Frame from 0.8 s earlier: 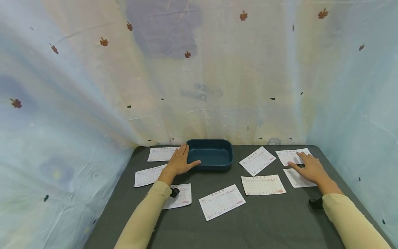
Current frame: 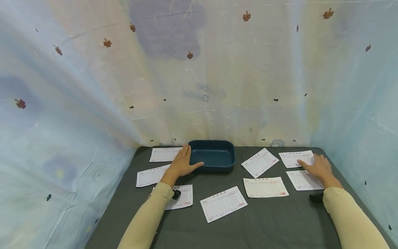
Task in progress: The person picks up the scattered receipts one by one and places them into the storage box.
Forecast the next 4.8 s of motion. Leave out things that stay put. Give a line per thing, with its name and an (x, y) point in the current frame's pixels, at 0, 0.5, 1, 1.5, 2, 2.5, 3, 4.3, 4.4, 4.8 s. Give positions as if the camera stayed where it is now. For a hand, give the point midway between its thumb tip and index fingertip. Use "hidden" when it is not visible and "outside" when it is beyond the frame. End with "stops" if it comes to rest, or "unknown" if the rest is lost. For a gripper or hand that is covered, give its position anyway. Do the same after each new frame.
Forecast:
white paper receipt: (297, 158) (297, 158) (297, 158) (298, 159) (299, 159) (298, 157) (298, 153) (291, 147) (286, 146) (266, 146)
right hand: (307, 158) (311, 162) (313, 163) (313, 165) (314, 162) (319, 162) (318, 159) (310, 154) (305, 154) (285, 154)

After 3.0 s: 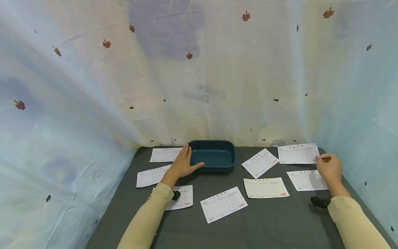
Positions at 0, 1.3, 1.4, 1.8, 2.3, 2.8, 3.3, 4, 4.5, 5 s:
white paper receipt: (298, 154) (292, 148) (287, 147) (267, 146) (246, 148) (229, 150) (220, 150) (215, 152) (214, 154) (209, 160)
right hand: (319, 159) (311, 154) (306, 154) (285, 155) (262, 155) (244, 154) (235, 153) (228, 154) (226, 155) (238, 152)

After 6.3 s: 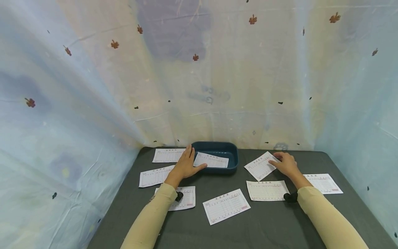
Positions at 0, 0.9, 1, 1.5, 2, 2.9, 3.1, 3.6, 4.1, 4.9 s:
white paper receipt: (261, 166) (263, 165) (263, 165) (263, 164) (260, 166) (256, 165) (258, 163) (264, 158) (263, 153) (243, 154)
right hand: (270, 159) (273, 163) (272, 163) (273, 163) (274, 163) (278, 163) (280, 163) (284, 162) (282, 158) (263, 156)

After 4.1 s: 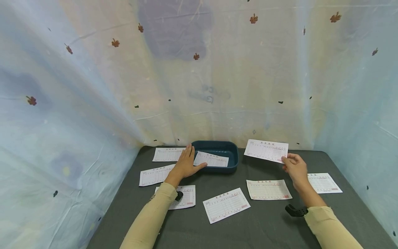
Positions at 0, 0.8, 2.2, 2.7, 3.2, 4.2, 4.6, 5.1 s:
white paper receipt: (266, 151) (248, 150) (224, 152) (219, 151) (215, 151) (216, 157) stops
right hand: (282, 157) (263, 155) (238, 155) (232, 154) (228, 153) (228, 154) (232, 154) (252, 154)

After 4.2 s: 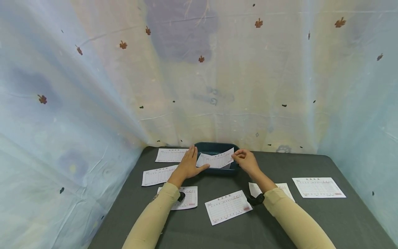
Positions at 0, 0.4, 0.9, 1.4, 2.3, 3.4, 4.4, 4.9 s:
right hand: (231, 156) (235, 156) (255, 156) (267, 163) (297, 172) (328, 181) (331, 191) (335, 193)

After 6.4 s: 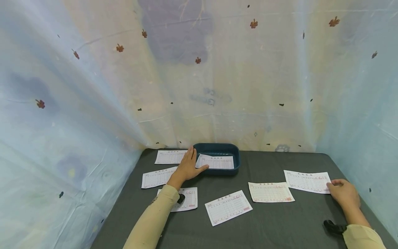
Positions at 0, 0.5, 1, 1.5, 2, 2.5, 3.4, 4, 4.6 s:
white paper receipt: (308, 182) (305, 173) (299, 165) (282, 161) (265, 157) (252, 156) (229, 156) (222, 155) (218, 159)
right hand: (332, 186) (329, 178) (322, 171) (302, 166) (283, 162) (268, 160) (243, 158) (235, 158) (231, 158)

